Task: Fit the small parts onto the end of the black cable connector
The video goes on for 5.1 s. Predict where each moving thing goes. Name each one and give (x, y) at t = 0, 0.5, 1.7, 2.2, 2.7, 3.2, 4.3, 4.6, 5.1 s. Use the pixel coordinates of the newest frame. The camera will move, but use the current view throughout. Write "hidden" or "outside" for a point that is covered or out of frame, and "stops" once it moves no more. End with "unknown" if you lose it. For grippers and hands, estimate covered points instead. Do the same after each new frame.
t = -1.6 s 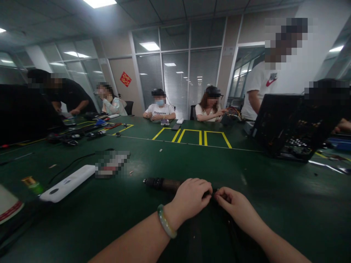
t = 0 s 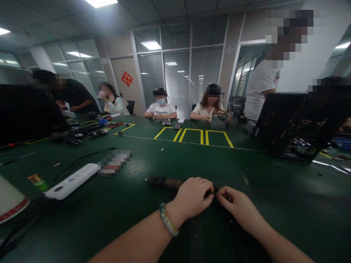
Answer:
black cable: (231, 221) (232, 220) (234, 222) (233, 222) (234, 225) (235, 229) stops

